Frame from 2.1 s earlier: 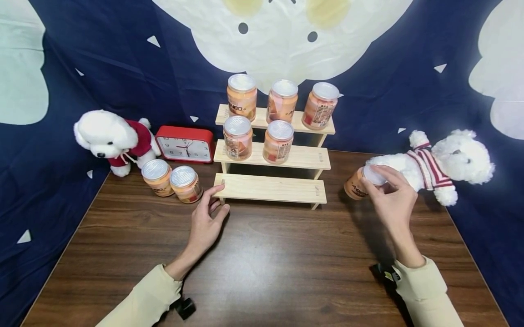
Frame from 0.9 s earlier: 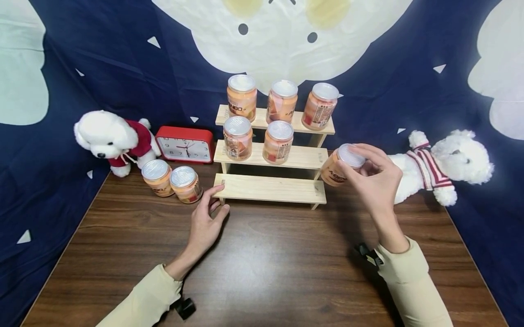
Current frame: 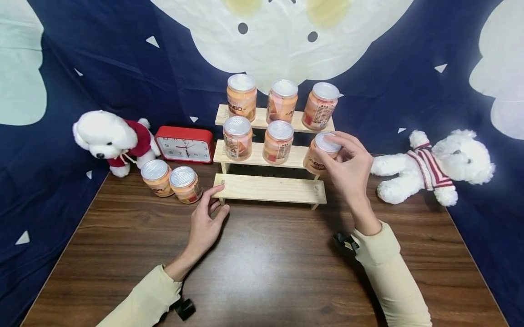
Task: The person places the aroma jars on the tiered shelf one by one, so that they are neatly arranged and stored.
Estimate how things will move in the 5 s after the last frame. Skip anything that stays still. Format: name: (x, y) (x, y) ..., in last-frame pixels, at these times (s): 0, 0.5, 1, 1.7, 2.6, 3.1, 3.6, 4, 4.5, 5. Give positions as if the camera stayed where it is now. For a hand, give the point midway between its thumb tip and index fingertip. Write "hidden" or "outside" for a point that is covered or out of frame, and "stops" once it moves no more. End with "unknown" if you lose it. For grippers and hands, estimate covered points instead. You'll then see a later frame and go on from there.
right hand: (315, 142) (316, 142) (313, 142) (320, 144) (333, 166) (326, 182) (317, 197) stops

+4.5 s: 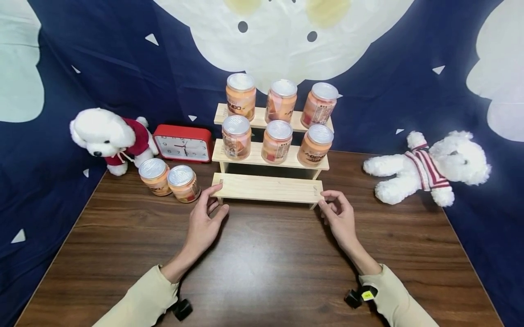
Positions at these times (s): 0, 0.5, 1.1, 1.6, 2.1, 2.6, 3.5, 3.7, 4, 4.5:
orange aroma jar with silver lid: (183, 183) (183, 183) (183, 183) (183, 183) (185, 184) (185, 184) (189, 186) (189, 184) (197, 189) (223, 193)
left hand: (217, 197) (216, 195) (195, 177) (182, 170) (178, 173) (178, 176) (182, 179) (183, 177) (191, 182) (221, 187)

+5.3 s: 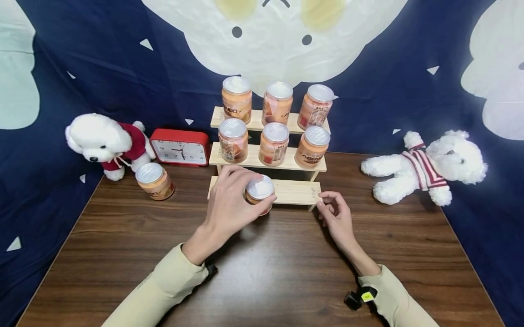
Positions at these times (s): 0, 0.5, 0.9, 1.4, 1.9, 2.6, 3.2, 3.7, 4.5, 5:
orange aroma jar with silver lid: (260, 194) (275, 190) (276, 185) (276, 185) (288, 183) stops
left hand: (261, 189) (276, 186) (278, 182) (272, 190) (278, 184) (281, 181) (278, 182) (257, 181) (193, 168) (164, 163)

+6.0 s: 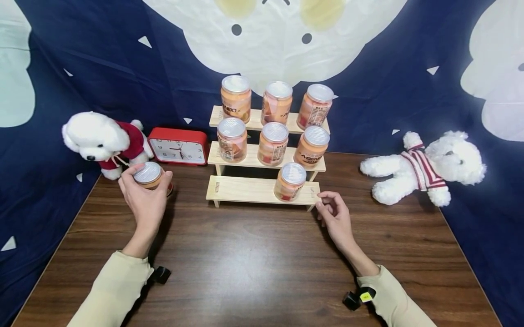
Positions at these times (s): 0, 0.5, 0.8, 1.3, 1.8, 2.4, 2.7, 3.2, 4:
orange aroma jar with silver lid: (152, 180) (156, 180) (164, 179) (178, 178) (205, 185) (222, 183) (223, 182) (233, 182) (248, 178)
left hand: (146, 169) (150, 171) (160, 169) (174, 169) (205, 177) (222, 176) (223, 179) (227, 180) (239, 177)

